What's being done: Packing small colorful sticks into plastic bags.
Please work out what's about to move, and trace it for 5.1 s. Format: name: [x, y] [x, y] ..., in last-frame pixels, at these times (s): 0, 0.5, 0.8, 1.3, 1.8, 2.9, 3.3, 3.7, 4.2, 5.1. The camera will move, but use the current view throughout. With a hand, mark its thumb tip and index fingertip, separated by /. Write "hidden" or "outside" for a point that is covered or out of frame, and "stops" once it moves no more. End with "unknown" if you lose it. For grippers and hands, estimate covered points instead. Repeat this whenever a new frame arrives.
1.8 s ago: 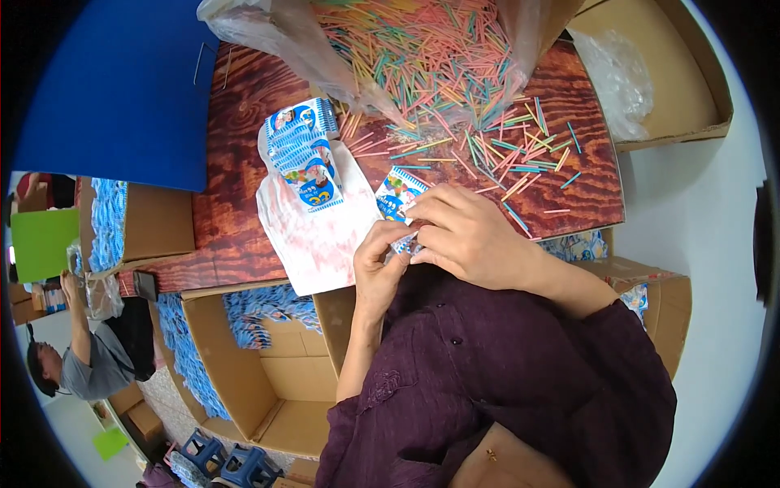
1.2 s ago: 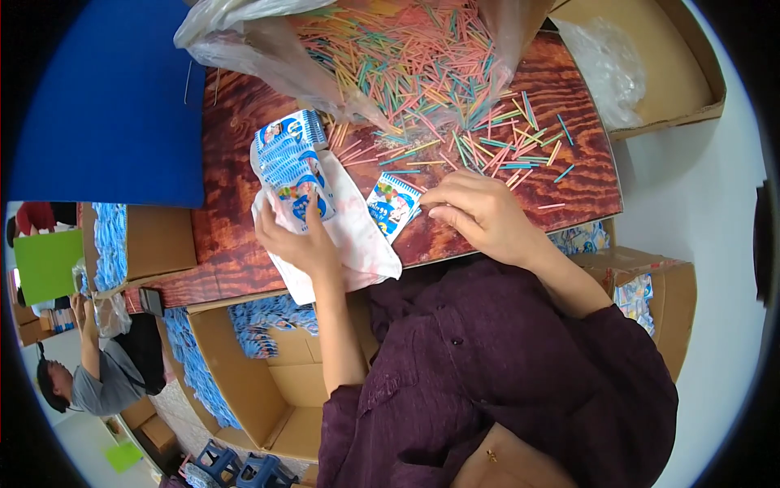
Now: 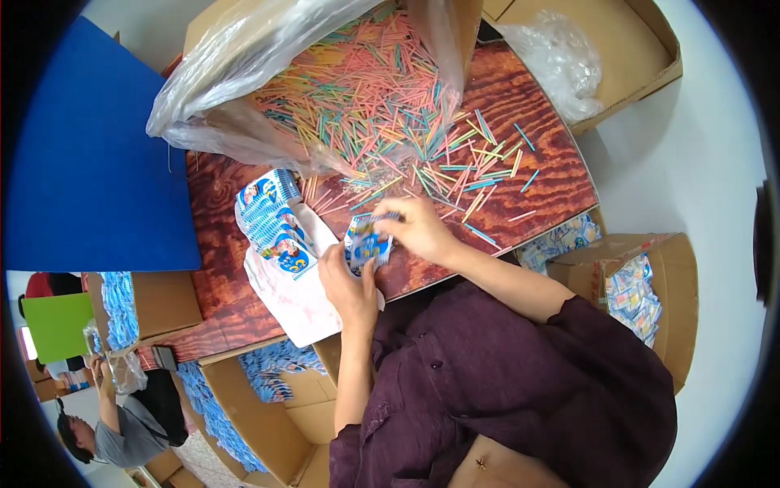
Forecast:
blue and white printed packet: [364, 244] [382, 246] [392, 238] [371, 243] [371, 248] [343, 225] [200, 127] [329, 244] [370, 249] [378, 242]
left hand: [365, 261]/[348, 247] [375, 254]/[372, 257] [378, 247]/[374, 247] [366, 257]/[366, 256] [369, 262]/[374, 261] [332, 233]/[328, 230] [196, 146]/[200, 130] [322, 260]/[323, 260] [357, 261]/[357, 262] [372, 254]/[371, 257]
right hand: [378, 225]/[376, 224] [389, 232]/[397, 232] [400, 217]/[409, 214] [383, 192]/[387, 197] [289, 86]/[294, 81] [292, 64]/[273, 52] [311, 27]/[294, 21] [314, 36]/[285, 30] [407, 77]/[410, 81] [394, 57]/[390, 51]

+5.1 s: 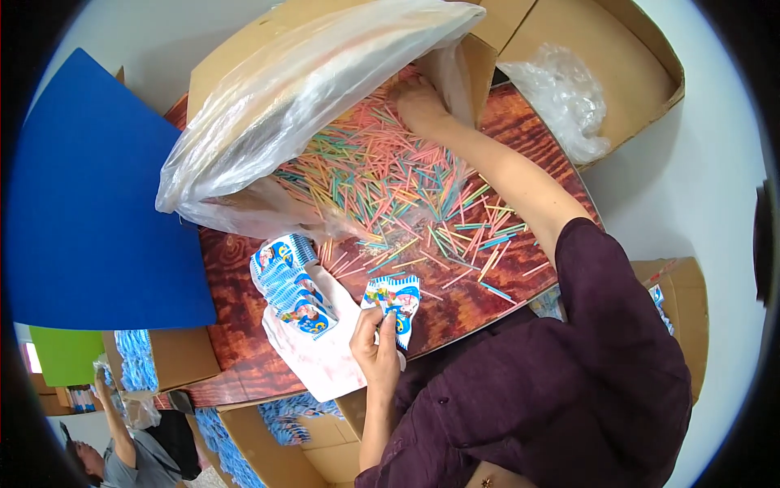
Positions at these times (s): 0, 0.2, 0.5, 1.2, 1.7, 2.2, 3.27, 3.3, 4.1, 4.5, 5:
blue and white printed packet: [397, 307] [394, 312] [391, 309] [387, 275] [374, 293] [375, 319] [426, 329] [428, 328] [426, 333] stops
bunch of pink sticks: hidden hidden [410, 115] [424, 263] [451, 298] [456, 307] [464, 286] [462, 277] [436, 297] [448, 282] [435, 305]
left hand: [391, 317]/[390, 319] [389, 322]/[386, 325] [383, 321]/[385, 318] [380, 284]/[382, 273] [373, 310]/[376, 304] [374, 330]/[377, 324] [408, 337]/[405, 333] [410, 337]/[407, 333] [412, 340]/[408, 335] stops
right hand: [401, 105]/[397, 98] [406, 96]/[406, 97] [391, 116]/[394, 121] [415, 275]/[424, 277] [430, 315]/[433, 312] [440, 324]/[440, 318] [449, 260]/[444, 281] [453, 244]/[446, 269] [432, 252]/[424, 282] [451, 235]/[436, 263] [426, 258]/[415, 291]

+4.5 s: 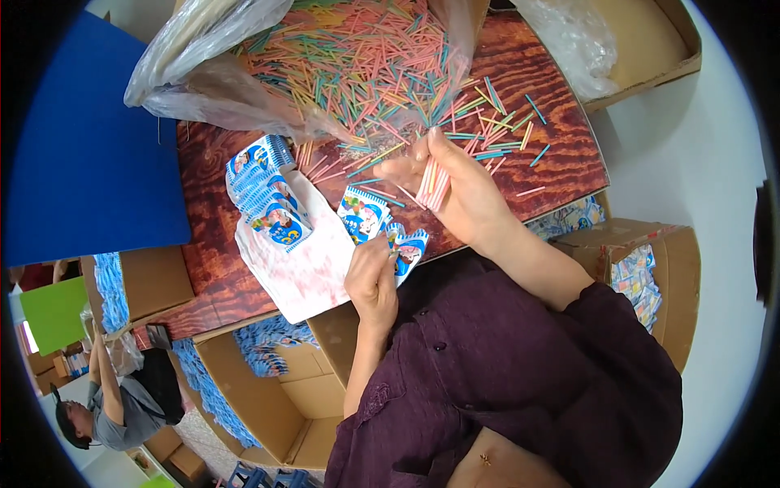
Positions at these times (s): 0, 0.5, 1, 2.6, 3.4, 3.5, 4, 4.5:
bunch of pink sticks: [434, 182] [417, 204] [410, 201] [430, 218] [427, 198] [441, 196] [442, 230] [439, 234]
left hand: [394, 254]/[389, 250] [395, 257]/[390, 249] [401, 258]/[400, 253] [398, 256]/[396, 251] [395, 257]/[397, 251] [390, 255]/[390, 248] [392, 251]/[381, 236] [387, 255]/[383, 253]
right hand: [440, 131]/[421, 159] [410, 150]/[395, 187] [401, 142]/[387, 179] [438, 170]/[420, 203] [423, 145]/[413, 175] [430, 157]/[424, 181] [417, 251]/[410, 238] [415, 253]/[413, 246]

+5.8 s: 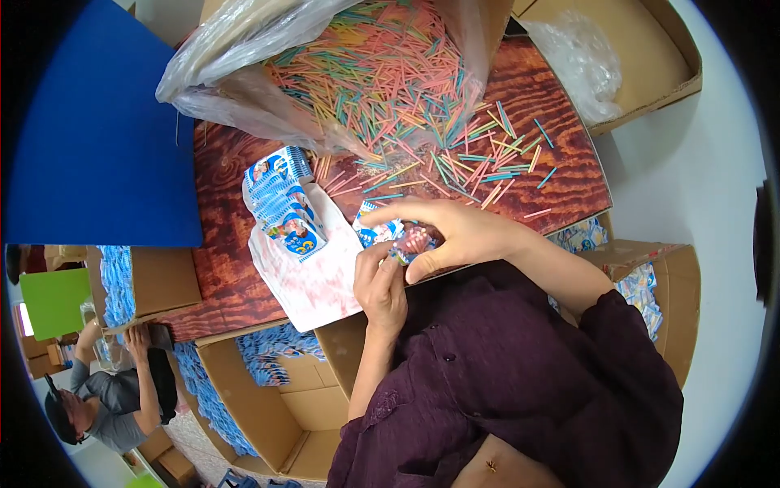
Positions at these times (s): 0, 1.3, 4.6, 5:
blue and white printed packet: [412, 244] [381, 252] [302, 241] [302, 241]
left hand: [400, 260]/[398, 259] [365, 257]/[362, 230] [278, 242]/[255, 239] [359, 254]/[348, 231]
right hand: [407, 281]/[373, 236] [396, 263]/[374, 232] [366, 212]/[373, 204] [384, 190]/[385, 185]

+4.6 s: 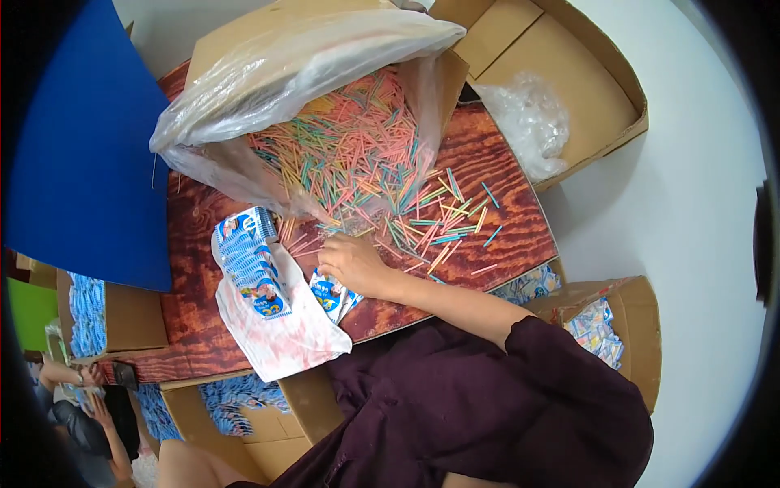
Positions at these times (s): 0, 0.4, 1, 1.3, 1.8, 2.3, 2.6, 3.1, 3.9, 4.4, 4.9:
blue and white printed packet: [331, 293] [350, 277] [365, 280] [359, 291] [340, 282] [348, 275] [346, 272] [346, 273] stops
left hand: [249, 293]/[227, 288] [321, 306]/[311, 286] [338, 288]/[318, 275] [340, 289]/[338, 294] [321, 296]/[321, 292] [340, 297]/[339, 294] [335, 300]/[333, 293] [331, 303]/[327, 296] [329, 304]/[325, 297] [332, 298]/[327, 293] [333, 297]/[330, 294]
right hand: [326, 268]/[333, 261] [343, 248]/[344, 244] [359, 255]/[359, 255] [354, 279]/[353, 275] [355, 273]/[349, 252] [380, 81]/[375, 67] [367, 60]/[362, 45] unknown

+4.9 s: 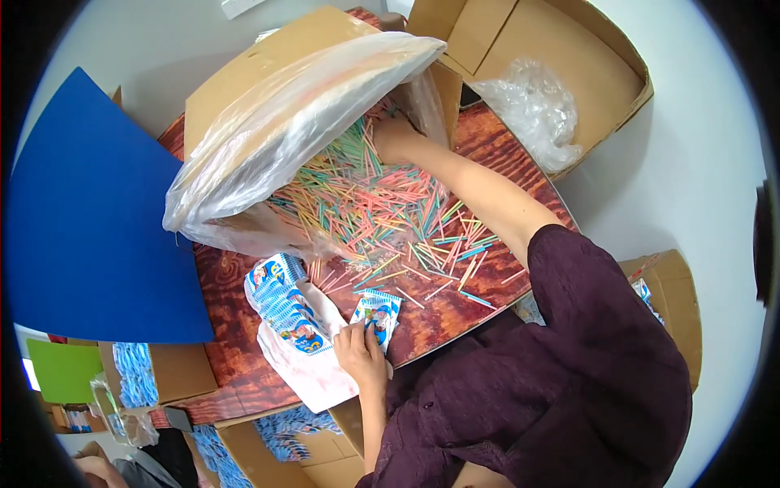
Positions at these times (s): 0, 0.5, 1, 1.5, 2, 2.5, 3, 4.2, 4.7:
blue and white printed packet: [377, 318] [377, 319] [377, 318] [377, 319] [368, 323] [348, 297] [360, 308] [404, 340] [410, 336]
bunch of green sticks: hidden hidden hidden [371, 126] [381, 126] [398, 260] [420, 301] [433, 294] [406, 304]
left hand: [369, 329]/[365, 327] [364, 331]/[361, 327] [368, 328]/[366, 323] [363, 330]/[361, 324] [358, 331]/[356, 328] [346, 307]/[350, 299] [359, 317]/[366, 314] [388, 344]/[387, 336] [394, 336]/[394, 330]
right hand: [373, 149]/[367, 133] [393, 153]/[388, 145] [367, 154]/[367, 141] [367, 131]/[372, 136] [376, 130]/[377, 128] [386, 252]/[386, 259] [399, 325]/[405, 320] [411, 252]/[403, 275] [402, 259]/[387, 284]

